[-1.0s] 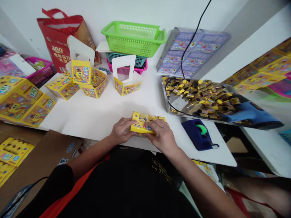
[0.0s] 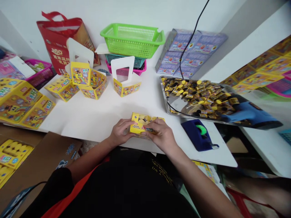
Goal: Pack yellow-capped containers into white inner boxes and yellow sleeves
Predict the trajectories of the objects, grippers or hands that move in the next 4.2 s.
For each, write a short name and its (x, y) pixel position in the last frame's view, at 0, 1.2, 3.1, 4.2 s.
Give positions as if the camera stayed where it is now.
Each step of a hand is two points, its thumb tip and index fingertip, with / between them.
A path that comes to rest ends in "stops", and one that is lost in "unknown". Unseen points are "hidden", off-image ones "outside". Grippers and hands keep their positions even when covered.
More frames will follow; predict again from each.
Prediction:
filled yellow display box with window lid: (146, 125) (148, 125) hidden (165, 123)
right hand: (143, 131)/(143, 128) (157, 136)/(155, 130) (212, 134)/(216, 138) unknown

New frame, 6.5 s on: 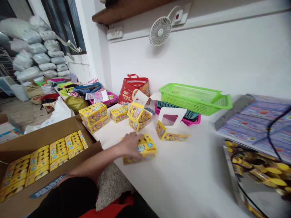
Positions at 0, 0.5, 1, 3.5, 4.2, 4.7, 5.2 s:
filled yellow display box with window lid: (142, 149) (112, 126) stops
left hand: (144, 160)/(144, 138) (113, 131)/(113, 119) (134, 126)/(133, 126) (260, 141)/(246, 148) outside/(275, 172) outside outside

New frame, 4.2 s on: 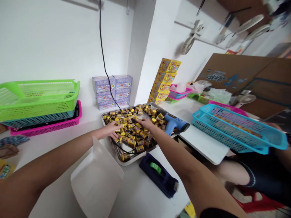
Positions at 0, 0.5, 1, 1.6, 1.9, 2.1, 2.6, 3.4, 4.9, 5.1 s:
open yellow box with white interior: (97, 182) (97, 182) (97, 182) (97, 182) (97, 182) (97, 182) outside outside outside outside
handful of yellow-capped containers: hidden (129, 128) (127, 120) (82, 178) (93, 212) (93, 212) (84, 215) outside (81, 188) (84, 190)
single yellow-capped container: hidden hidden hidden (77, 159) (81, 183) (87, 194) outside outside outside outside
left hand: (125, 126)/(120, 124) (134, 123)/(129, 123) (130, 112)/(129, 115) (75, 163)/(86, 158) (86, 187)/(91, 162) (80, 186)/(89, 166) (82, 172)/(69, 181) (60, 205)/(69, 193) (38, 212)/(55, 187) (37, 213)/(56, 186)

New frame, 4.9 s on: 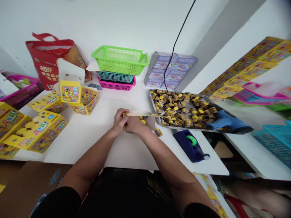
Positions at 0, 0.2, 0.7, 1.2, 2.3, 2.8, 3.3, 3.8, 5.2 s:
handful of yellow-capped containers: (140, 121) (141, 123) (138, 122) (137, 122) (131, 125) (131, 127) (134, 125) (135, 125) (131, 126)
right hand: (125, 124)/(123, 120) (127, 126)/(122, 121) (130, 128)/(125, 126) (128, 127)/(124, 123) (130, 125)/(126, 122) (137, 128)/(134, 128) (134, 126)/(134, 123) (133, 128)/(133, 127) (129, 123)/(135, 121)

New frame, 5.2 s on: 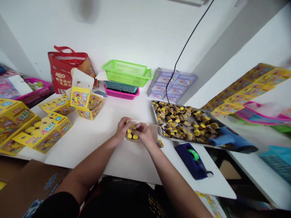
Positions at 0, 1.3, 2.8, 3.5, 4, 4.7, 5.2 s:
right hand: (131, 130)/(136, 129) (145, 121)/(141, 124) (133, 128)/(133, 124) (141, 133)/(138, 132) (141, 134)/(136, 132) (143, 135)/(139, 130) (138, 131)/(138, 129)

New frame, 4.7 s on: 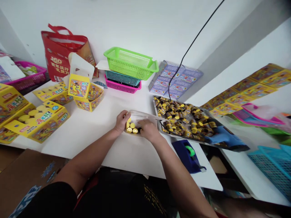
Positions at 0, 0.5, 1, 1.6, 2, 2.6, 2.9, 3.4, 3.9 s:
right hand: (143, 129)/(138, 125) (138, 126)/(138, 124) (140, 128)/(140, 129) (145, 125)/(145, 123) (139, 122)/(140, 119) (147, 127)/(143, 125) (145, 131)/(143, 130) (143, 133)/(142, 127) (140, 129)/(139, 126)

